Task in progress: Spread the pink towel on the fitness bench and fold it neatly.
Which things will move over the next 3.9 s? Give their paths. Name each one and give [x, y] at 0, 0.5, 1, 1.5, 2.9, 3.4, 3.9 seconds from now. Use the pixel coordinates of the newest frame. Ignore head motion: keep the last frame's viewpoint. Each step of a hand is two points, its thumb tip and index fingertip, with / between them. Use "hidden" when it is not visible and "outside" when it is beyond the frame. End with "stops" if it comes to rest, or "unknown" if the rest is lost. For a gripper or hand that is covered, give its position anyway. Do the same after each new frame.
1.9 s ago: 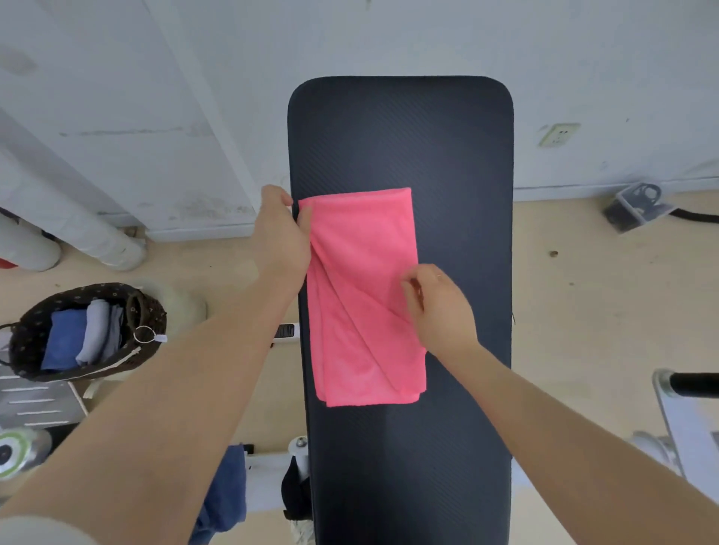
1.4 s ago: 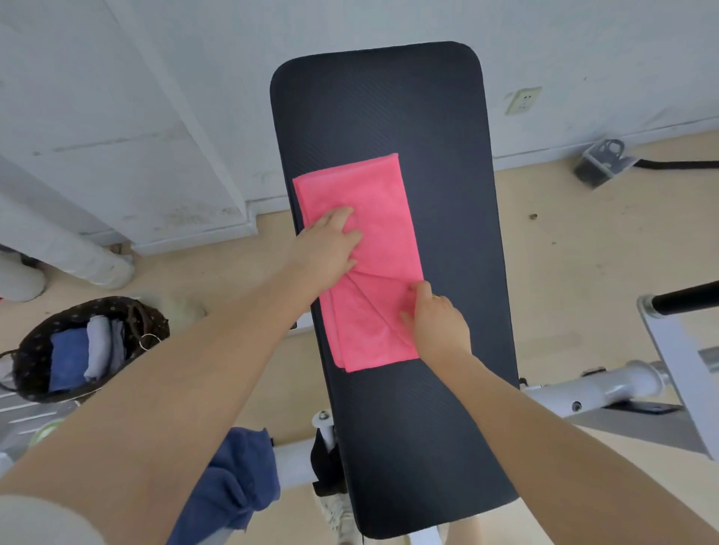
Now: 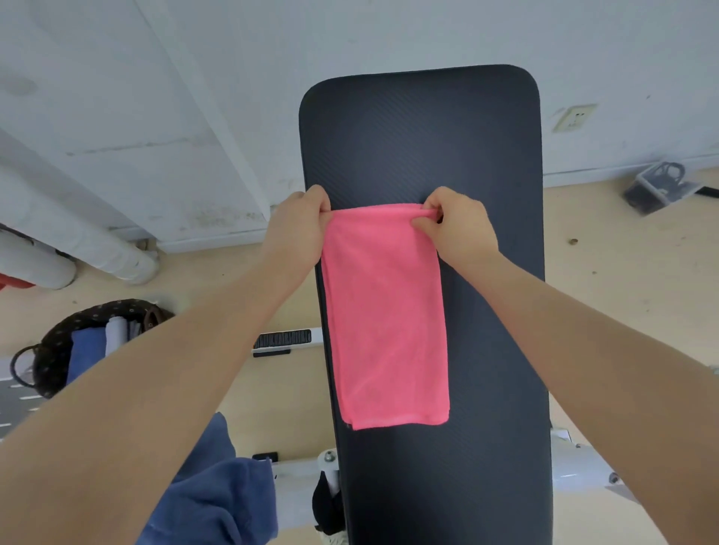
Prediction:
pink towel: [386, 315] [437, 249] [434, 251] [423, 257] [471, 337] stops
left hand: [321, 208]/[322, 209] [361, 151]/[356, 122] [430, 278]/[414, 174] [406, 357]/[399, 344] [437, 299]/[419, 292] [458, 365]/[454, 330] [448, 384]/[458, 311]
right hand: [420, 214]/[426, 211] [480, 135]/[475, 102] [449, 320]/[475, 218] [488, 378]/[468, 334] [520, 305]/[525, 309] [511, 303]/[524, 296] [499, 401]/[500, 314]

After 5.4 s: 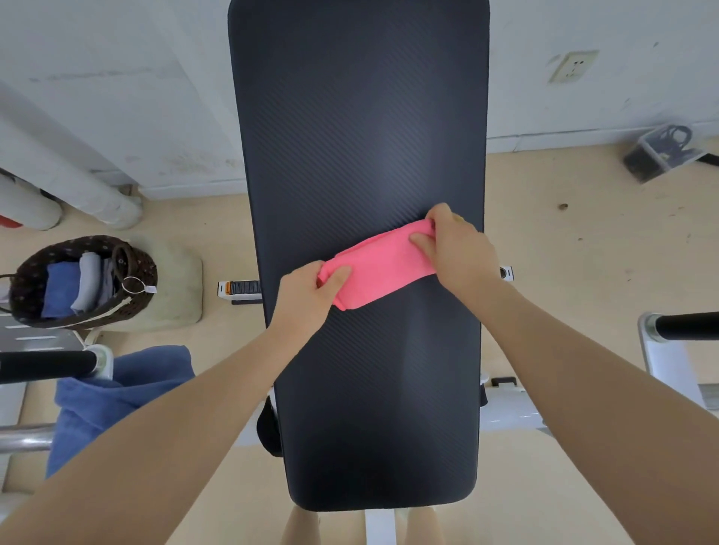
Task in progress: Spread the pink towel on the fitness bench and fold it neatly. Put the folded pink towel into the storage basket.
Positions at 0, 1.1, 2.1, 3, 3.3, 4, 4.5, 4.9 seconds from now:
pink towel: [382, 264] [388, 259] [119, 368] outside outside [106, 270] [120, 276] [135, 275]
left hand: [346, 266]/[334, 287] [368, 271]/[365, 235] [114, 408]/[123, 356] outside outside [88, 291]/[84, 257] [106, 299]/[101, 260] [111, 300]/[105, 261]
right hand: [415, 227]/[433, 220] [388, 257]/[379, 219] [133, 367]/[133, 341] outside outside [93, 261]/[108, 253] [111, 276]/[115, 256] [123, 284]/[122, 259]

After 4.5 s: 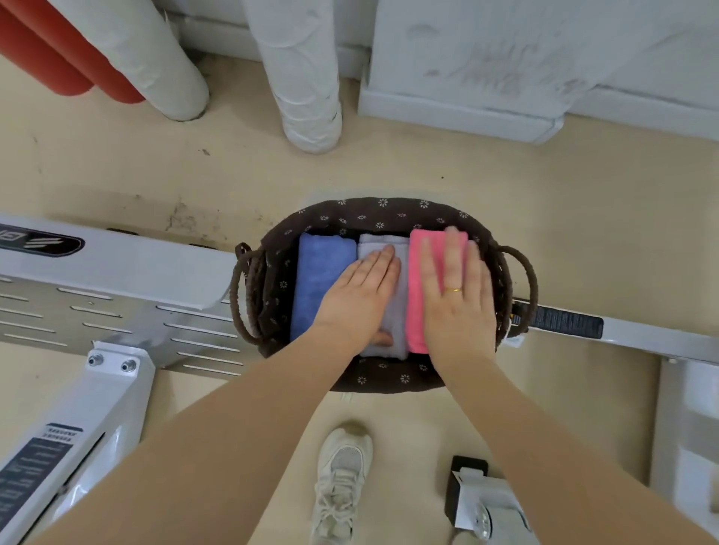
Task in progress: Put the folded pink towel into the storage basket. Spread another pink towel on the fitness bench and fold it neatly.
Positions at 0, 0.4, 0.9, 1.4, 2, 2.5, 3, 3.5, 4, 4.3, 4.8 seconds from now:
left hand: [396, 328]/[395, 245] [396, 327]/[395, 246] [375, 412]/[408, 314] unknown
right hand: [426, 291]/[434, 248] [419, 299]/[421, 249] [549, 418]/[516, 383] unknown

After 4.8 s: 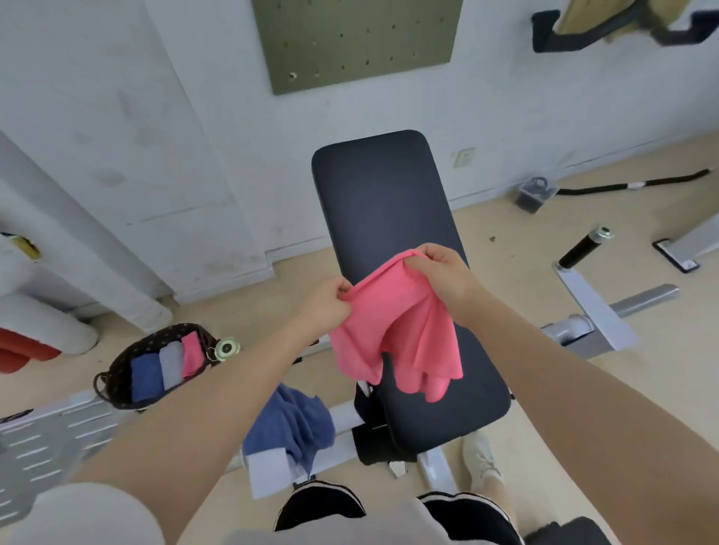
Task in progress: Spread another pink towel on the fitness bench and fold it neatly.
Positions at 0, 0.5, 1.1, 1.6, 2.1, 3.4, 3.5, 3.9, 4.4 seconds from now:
pink towel: [399, 320] [473, 272] [480, 288] [467, 281] [453, 293] [426, 254] [420, 242] [405, 246] [401, 242]
left hand: [339, 309]/[356, 298] [402, 277]/[406, 279] [480, 218]/[482, 223] [449, 248]/[440, 225] [461, 207]/[443, 183] [349, 198]/[349, 198] [349, 173]/[349, 171] [361, 214]/[364, 202] [352, 227]/[348, 218]
right hand: [406, 262]/[408, 267] [513, 215]/[513, 217] [473, 244]/[446, 213] [452, 203]/[463, 215] [454, 228]/[440, 217] [444, 173]/[452, 174] [442, 163]/[440, 164] [409, 183]/[411, 176] [398, 178]/[395, 152]

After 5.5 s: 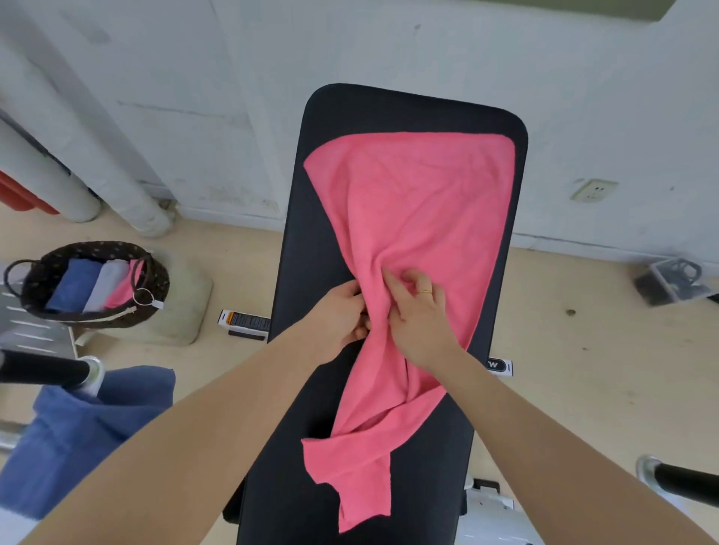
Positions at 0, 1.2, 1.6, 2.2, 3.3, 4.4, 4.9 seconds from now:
pink towel: [410, 292] [381, 289] [383, 295] [380, 326] [371, 401] [400, 511] [381, 480]
left hand: [370, 297]/[386, 294] [316, 375]/[317, 384] [316, 440]/[310, 438] [274, 427]/[270, 448] [283, 414]/[276, 401] [181, 366]/[169, 380] [248, 331]/[249, 346]
right hand: [394, 300]/[383, 262] [341, 465]/[333, 437] [369, 452]/[360, 442] [454, 521]/[422, 516] [441, 449]/[449, 465] outside [565, 394]/[560, 365]

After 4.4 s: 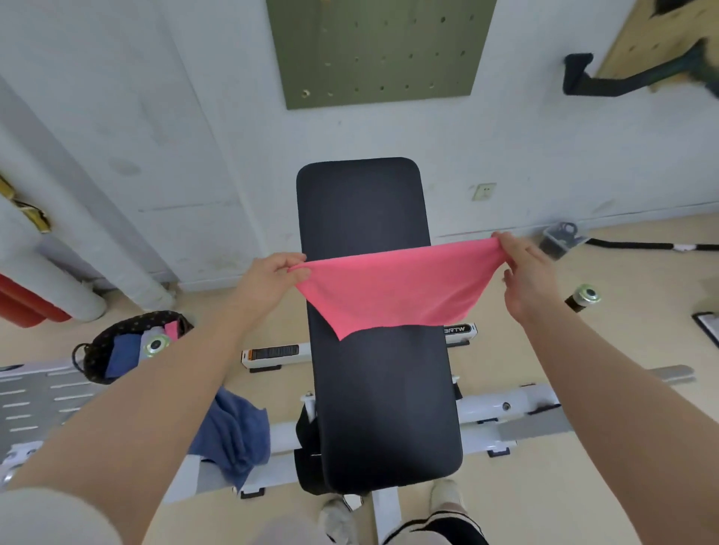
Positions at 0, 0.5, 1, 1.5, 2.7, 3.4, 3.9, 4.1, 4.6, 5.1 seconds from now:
pink towel: [399, 289] [395, 330] [382, 286] [372, 269] [370, 279] [368, 276] [366, 281] [362, 283] [367, 287] [364, 288]
left hand: [307, 271]/[308, 272] [310, 284]/[314, 289] [312, 242]/[314, 244] [297, 274]/[290, 268] [313, 329]/[314, 332] [311, 327]/[307, 338] [307, 335]/[305, 353] [301, 333]/[292, 348] [354, 261]/[344, 235] [371, 266]/[368, 230]
right hand: [497, 236]/[502, 242] [459, 264]/[455, 255] [432, 232]/[433, 231] [404, 259]/[394, 255] [315, 285]/[311, 278] [319, 235]/[323, 237] [323, 218]/[326, 223] [319, 228]/[313, 218] [373, 266]/[372, 241] [415, 236]/[420, 232]

